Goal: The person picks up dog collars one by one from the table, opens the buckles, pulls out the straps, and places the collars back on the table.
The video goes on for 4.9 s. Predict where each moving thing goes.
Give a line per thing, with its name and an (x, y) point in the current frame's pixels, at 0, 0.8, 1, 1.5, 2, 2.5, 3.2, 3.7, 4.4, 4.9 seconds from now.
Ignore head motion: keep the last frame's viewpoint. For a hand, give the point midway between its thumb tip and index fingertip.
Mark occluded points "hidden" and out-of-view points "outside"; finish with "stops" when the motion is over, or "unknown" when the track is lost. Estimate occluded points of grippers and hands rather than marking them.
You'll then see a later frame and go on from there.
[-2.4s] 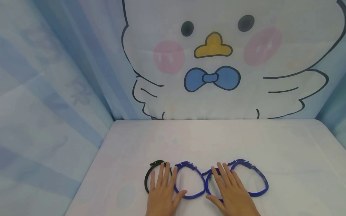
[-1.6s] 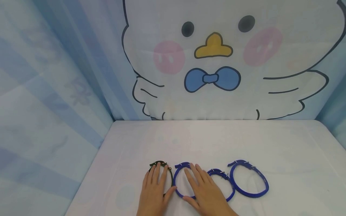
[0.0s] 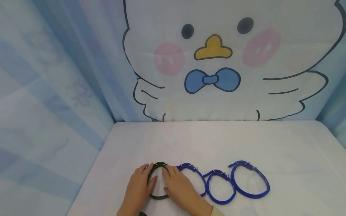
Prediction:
dark green dog collar: (160, 181) (159, 181) (159, 181) (159, 181) (160, 179) (165, 180) (182, 179) (191, 178) (198, 176) (203, 178)
left hand: (156, 170) (152, 171) (152, 171) (151, 170) (152, 169) (157, 170) (170, 168) (179, 166) (187, 162) (193, 165)
right hand: (164, 178) (167, 178) (167, 178) (166, 177) (168, 172) (176, 169) (192, 167) (202, 166) (208, 163) (203, 158)

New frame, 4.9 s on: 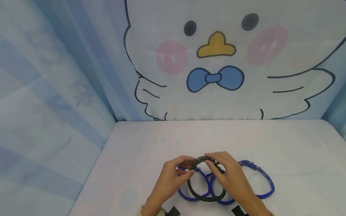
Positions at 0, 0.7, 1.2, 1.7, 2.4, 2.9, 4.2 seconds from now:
dark green dog collar: (207, 179) (209, 180) (209, 181) (210, 182) (211, 182) (212, 183) (207, 181)
left hand: (196, 165) (201, 163) (203, 164) (203, 164) (204, 164) (204, 166) (204, 168)
right hand: (206, 157) (207, 161) (210, 159) (211, 157) (212, 155) (213, 155) (207, 159)

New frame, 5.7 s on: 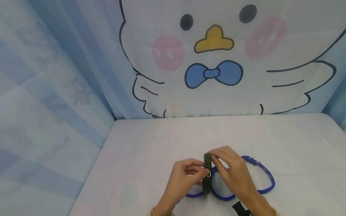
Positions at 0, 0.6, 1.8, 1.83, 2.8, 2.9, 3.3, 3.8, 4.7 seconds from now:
dark green dog collar: (207, 175) (209, 174) (209, 178) (209, 178) (207, 175) (207, 174) (207, 172) (206, 170) (205, 165)
left hand: (208, 167) (208, 166) (209, 165) (209, 165) (196, 158) (195, 158) (196, 156) (194, 155) (187, 150)
right hand: (211, 155) (210, 154) (209, 156) (209, 156) (209, 153) (210, 153) (211, 154) (213, 154) (221, 153)

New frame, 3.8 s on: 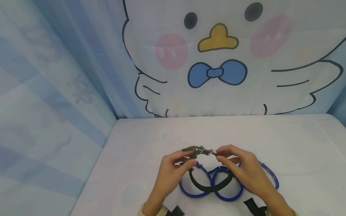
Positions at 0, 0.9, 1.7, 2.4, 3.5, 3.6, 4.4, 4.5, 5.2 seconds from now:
dark green dog collar: (210, 170) (209, 166) (211, 170) (218, 193) (221, 190) (220, 190) (215, 191) (214, 191) (211, 176)
left hand: (197, 155) (190, 150) (188, 147) (193, 149) (187, 147) (185, 147) (178, 146) (177, 146) (166, 143)
right hand: (216, 154) (225, 154) (234, 147) (215, 149) (193, 168) (193, 169) (195, 172) (196, 172) (205, 173)

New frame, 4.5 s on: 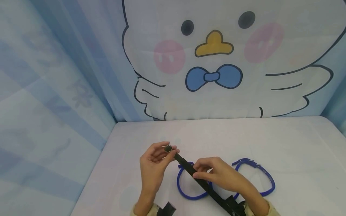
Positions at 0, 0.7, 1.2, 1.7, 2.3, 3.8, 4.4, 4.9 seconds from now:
dark green dog collar: (210, 191) (208, 177) (205, 166) (197, 157) (196, 152) (201, 133) (203, 131) (203, 132)
left hand: (174, 147) (164, 145) (157, 144) (151, 142) (148, 141) (156, 129) (162, 126) (164, 128)
right hand: (193, 173) (202, 173) (214, 170) (230, 164) (245, 158) (250, 132) (246, 128) (246, 129)

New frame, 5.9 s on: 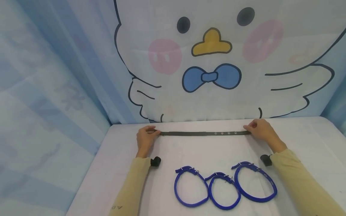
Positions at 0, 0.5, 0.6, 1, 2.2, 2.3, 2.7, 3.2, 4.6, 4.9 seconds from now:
left hand: (159, 129) (157, 128) (158, 129) (162, 135) (172, 157) (173, 158) (176, 165) (178, 171) (179, 173) (178, 170)
right hand: (247, 127) (242, 128) (240, 129) (230, 136) (201, 160) (200, 162) (197, 167) (197, 173) (197, 173) (196, 169)

